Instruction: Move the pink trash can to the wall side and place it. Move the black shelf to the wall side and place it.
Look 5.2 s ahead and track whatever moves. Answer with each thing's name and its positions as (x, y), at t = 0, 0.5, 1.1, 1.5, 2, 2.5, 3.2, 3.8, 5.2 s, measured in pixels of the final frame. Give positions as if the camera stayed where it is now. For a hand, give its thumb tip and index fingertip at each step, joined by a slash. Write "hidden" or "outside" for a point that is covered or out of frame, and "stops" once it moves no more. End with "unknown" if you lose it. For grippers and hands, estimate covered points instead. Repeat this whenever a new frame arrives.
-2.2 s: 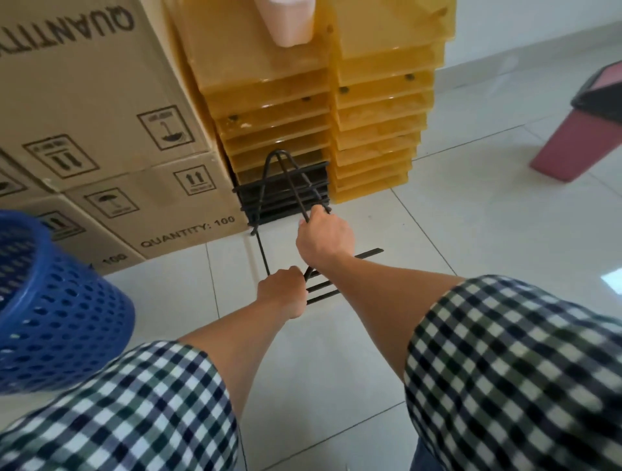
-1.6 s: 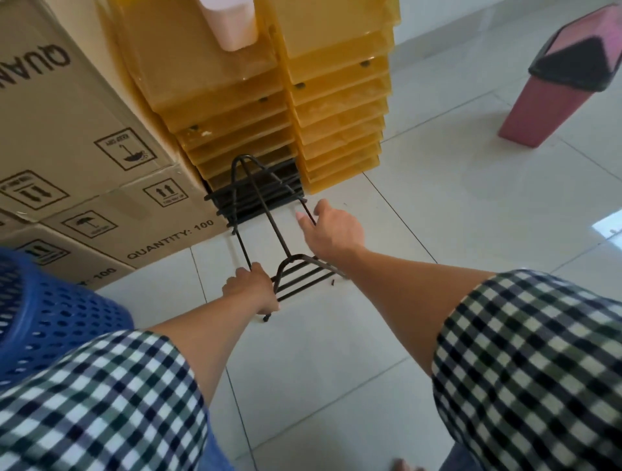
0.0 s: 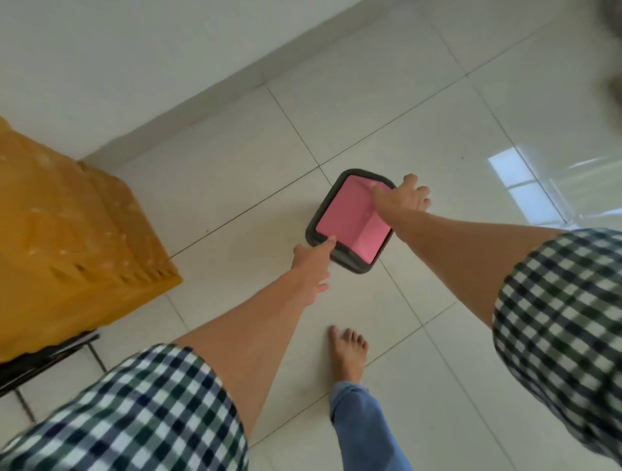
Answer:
black wire shelf rack: (53, 374) (53, 374) (53, 374) (53, 374) (53, 374) (53, 374) (53, 374) (53, 374) outside
pink trash can with black rim: (354, 220) (344, 241) (217, 398) outside outside outside outside outside outside
left hand: (334, 237)/(309, 248) (320, 242)/(299, 256) (149, 452)/(149, 458) outside outside outside outside outside outside
right hand: (373, 184)/(403, 182) (346, 194)/(363, 207) (152, 397)/(204, 372) outside outside outside outside outside outside

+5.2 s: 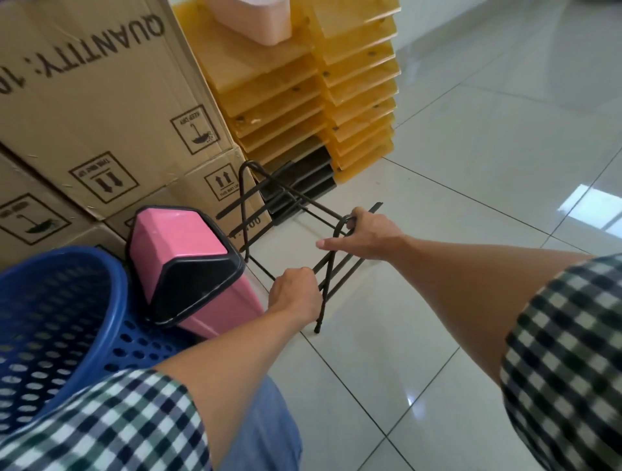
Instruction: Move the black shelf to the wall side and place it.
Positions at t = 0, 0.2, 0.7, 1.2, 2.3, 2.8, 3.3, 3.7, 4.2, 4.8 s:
black wire shelf rack: (292, 238) (287, 240) (278, 241) (297, 237) stops
left hand: (308, 288)/(308, 286) (302, 291)/(297, 288) (293, 277)/(286, 288) (327, 255)/(311, 240) outside unknown
right hand: (315, 241)/(348, 223) (305, 248)/(339, 229) (298, 259)/(330, 241) (335, 260)/(358, 215) unknown

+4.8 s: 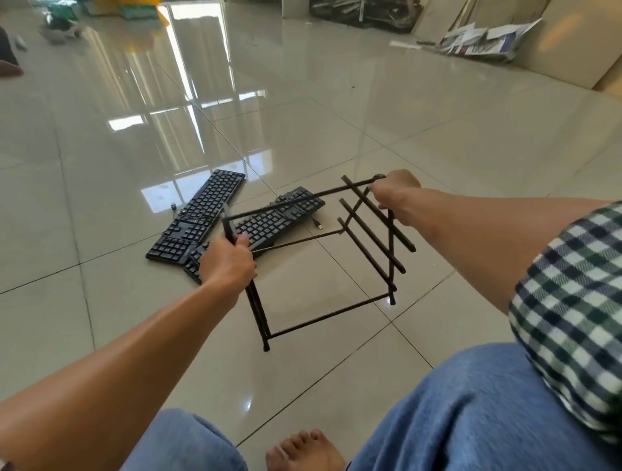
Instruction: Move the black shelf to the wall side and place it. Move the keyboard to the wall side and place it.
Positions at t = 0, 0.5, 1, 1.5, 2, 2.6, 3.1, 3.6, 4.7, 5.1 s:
black wire shelf rack: (319, 257) (106, 251) outside outside outside outside outside outside outside outside
left hand: (243, 231)/(246, 241) outside outside outside outside outside outside outside (171, 263)/(154, 248) (210, 256)/(189, 254)
right hand: (375, 186)/(378, 192) (182, 158)/(182, 157) outside outside outside outside outside outside (229, 220)/(248, 194) (269, 209)/(281, 192)

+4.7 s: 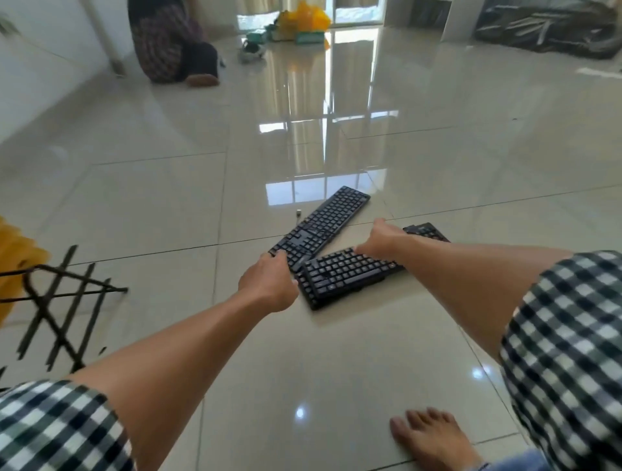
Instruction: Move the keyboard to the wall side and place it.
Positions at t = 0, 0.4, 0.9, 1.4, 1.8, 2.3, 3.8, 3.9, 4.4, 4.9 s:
black keyboard: (364, 265) (372, 257) (371, 259) (350, 251) (252, 242) (118, 286) hidden hidden hidden hidden
left hand: (296, 277)/(284, 256) (325, 275)/(306, 266) (326, 268)/(314, 281) (285, 261)/(270, 278) (145, 276)/(143, 286) outside unknown
right hand: (357, 248)/(381, 224) (394, 242)/(409, 226) (418, 243)/(432, 234) (396, 214)/(419, 221) (311, 186)/(331, 205) (200, 204)/(229, 227) unknown

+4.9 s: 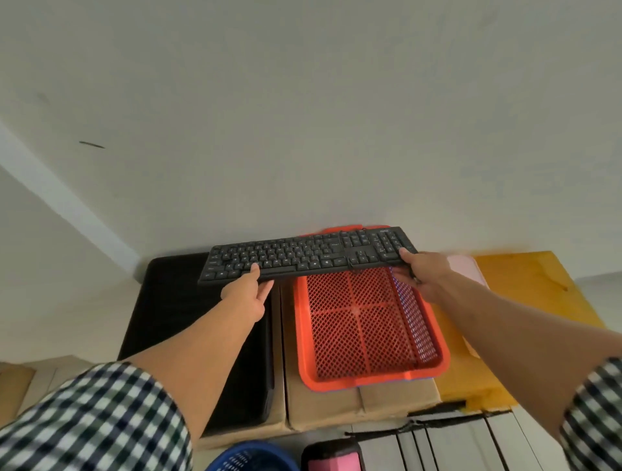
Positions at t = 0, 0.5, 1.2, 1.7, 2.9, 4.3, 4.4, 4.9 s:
black keyboard: (309, 254) (309, 259) (300, 267) (292, 268) (314, 253) (312, 242) stops
left hand: (264, 265)/(254, 273) (264, 273)/(253, 291) (271, 282)/(264, 294) (259, 283)/(260, 294) (273, 271)/(272, 283) outside outside unknown
right hand: (396, 254)/(398, 258) (393, 254)/(407, 262) (389, 264)/(398, 260) (375, 268)/(396, 279) (406, 246)/(410, 254) outside outside unknown

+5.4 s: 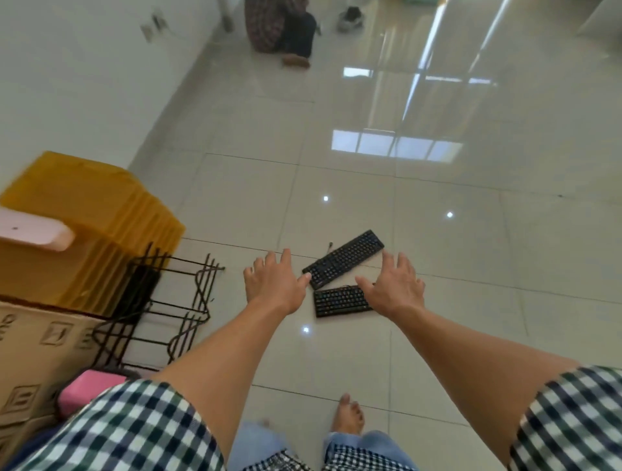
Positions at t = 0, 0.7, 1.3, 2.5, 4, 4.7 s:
black keyboard: (345, 300) (345, 300) (354, 302) (265, 272) outside outside
left hand: (308, 270)/(284, 245) (355, 271)/(340, 256) (332, 298)/(314, 302) (184, 293)/(171, 323) outside outside
right hand: (359, 273)/(389, 247) (409, 272)/(428, 266) (385, 286)/(403, 286) (312, 213)/(334, 215) outside outside

